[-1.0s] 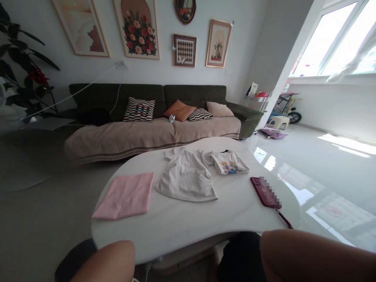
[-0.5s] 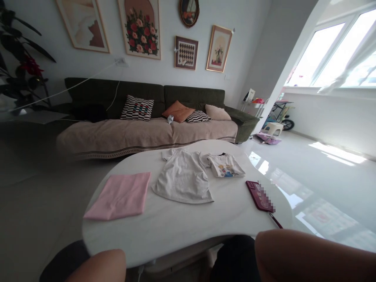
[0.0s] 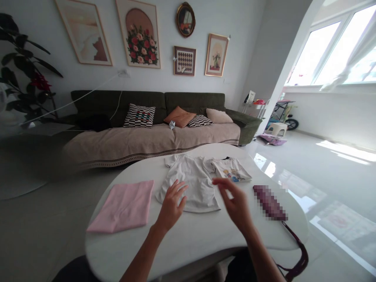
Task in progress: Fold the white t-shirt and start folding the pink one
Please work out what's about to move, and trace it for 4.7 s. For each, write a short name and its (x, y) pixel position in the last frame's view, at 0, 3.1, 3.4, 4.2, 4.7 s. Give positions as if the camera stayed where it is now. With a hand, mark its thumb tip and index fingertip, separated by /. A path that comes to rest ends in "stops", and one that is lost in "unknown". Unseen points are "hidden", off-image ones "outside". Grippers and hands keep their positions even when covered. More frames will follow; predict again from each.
white t-shirt with blue lettering: (189, 182) (203, 204) (200, 199) (198, 203) (201, 207)
left hand: (182, 198)/(184, 188) (190, 187)/(188, 179) (190, 186)/(188, 177) (189, 187)/(186, 183) (185, 176)/(185, 181)
right hand: (213, 193)/(211, 186) (200, 222)/(196, 216) (212, 174)/(213, 175) (214, 200)/(214, 192) (230, 223)/(221, 219)

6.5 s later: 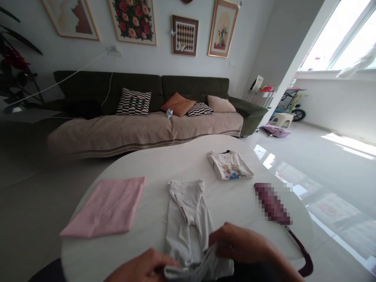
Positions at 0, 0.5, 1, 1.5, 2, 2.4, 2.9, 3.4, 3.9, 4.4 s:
white t-shirt with blue lettering: (189, 229) (191, 213) (190, 210) (189, 212) (188, 210) (188, 209) (198, 204) (192, 216) (182, 221) (205, 217)
left hand: (168, 275)/(178, 272) (177, 188)/(176, 187) (173, 186)/(174, 183) (175, 191)/(177, 189) (170, 186)/(169, 183) (172, 185)/(171, 184) (168, 180)/(172, 170) (187, 220)/(192, 211) (165, 219)/(158, 209) (188, 215)/(187, 204)
right hand: (221, 251)/(208, 252) (197, 186)/(200, 184) (202, 182)/(200, 181) (206, 198)/(200, 198) (204, 182)/(201, 181) (199, 181)/(201, 181) (184, 234)/(171, 226) (198, 224)/(200, 210) (202, 229)/(204, 221) (222, 212)/(218, 205)

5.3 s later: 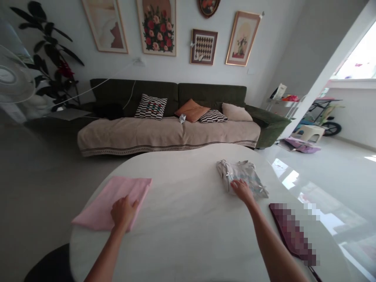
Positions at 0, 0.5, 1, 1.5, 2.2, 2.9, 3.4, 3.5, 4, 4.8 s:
pink t-shirt: (115, 202) (167, 262) (165, 268) (185, 177) (190, 211) (187, 228) (183, 219) (183, 217) (182, 209) (181, 201)
left hand: (136, 199)/(133, 195) (160, 247)/(170, 230) (154, 262)/(160, 260) (142, 165)/(145, 160) (159, 216)/(163, 207) (169, 208)/(173, 199) (163, 190)/(163, 183) (169, 189)/(170, 181) (171, 181)/(166, 174) (176, 173)/(174, 165)
right hand: (231, 187)/(230, 184) (187, 231)/(183, 219) outside (249, 172)/(242, 155) (225, 233)/(227, 226) (208, 216)/(203, 206) (203, 210)/(207, 202) (202, 205)/(201, 198) (198, 183)/(202, 176) (194, 176)/(199, 168)

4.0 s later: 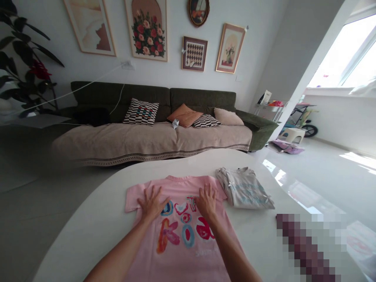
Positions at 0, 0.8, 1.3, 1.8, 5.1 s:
pink t-shirt: (182, 232) (180, 220) (180, 221) (181, 233) (190, 255)
left hand: (168, 198)/(161, 188) (174, 186)/(171, 177) (174, 186)/(170, 175) (174, 187)/(171, 177) (157, 201)/(159, 191)
right hand: (199, 198)/(203, 189) (194, 189)/(199, 179) (192, 189)/(197, 179) unknown

